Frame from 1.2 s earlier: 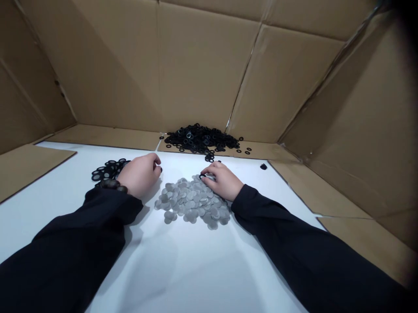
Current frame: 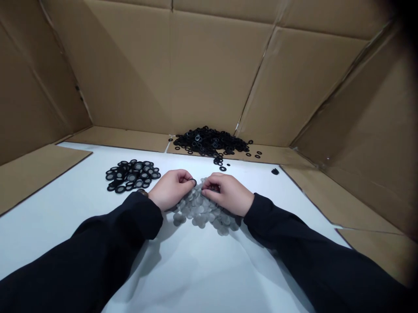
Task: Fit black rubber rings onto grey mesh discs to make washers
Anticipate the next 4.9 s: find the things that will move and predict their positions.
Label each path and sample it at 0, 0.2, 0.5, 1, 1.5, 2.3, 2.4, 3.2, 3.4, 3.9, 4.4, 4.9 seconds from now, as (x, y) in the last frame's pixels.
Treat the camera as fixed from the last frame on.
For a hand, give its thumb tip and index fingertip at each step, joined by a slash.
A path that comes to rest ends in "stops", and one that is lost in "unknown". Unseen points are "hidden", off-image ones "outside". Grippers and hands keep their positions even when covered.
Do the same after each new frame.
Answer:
black rubber ring: (193, 183) (192, 180) (192, 180) (193, 179) (198, 180) (199, 186) (199, 186) (198, 176) (199, 180) (201, 186) (201, 181) (201, 182)
left hand: (198, 182)/(194, 186) (197, 181)/(193, 185) (198, 180)/(193, 185) (199, 180)/(194, 185) (202, 183)/(200, 188) (199, 190)/(200, 194) (200, 189)/(200, 193) (200, 175)/(198, 180) (203, 182)/(199, 187) (205, 189)/(202, 193) (207, 182)/(202, 188) (205, 184)/(202, 190)
right hand: (203, 192)/(204, 192) (204, 187)/(206, 190) (204, 189)/(206, 188) (205, 184)/(203, 180) (199, 184)/(206, 178) (202, 184)/(202, 187) (203, 184)/(203, 188) (200, 178)/(200, 184) (200, 178)/(202, 184) (201, 184)/(204, 189) stops

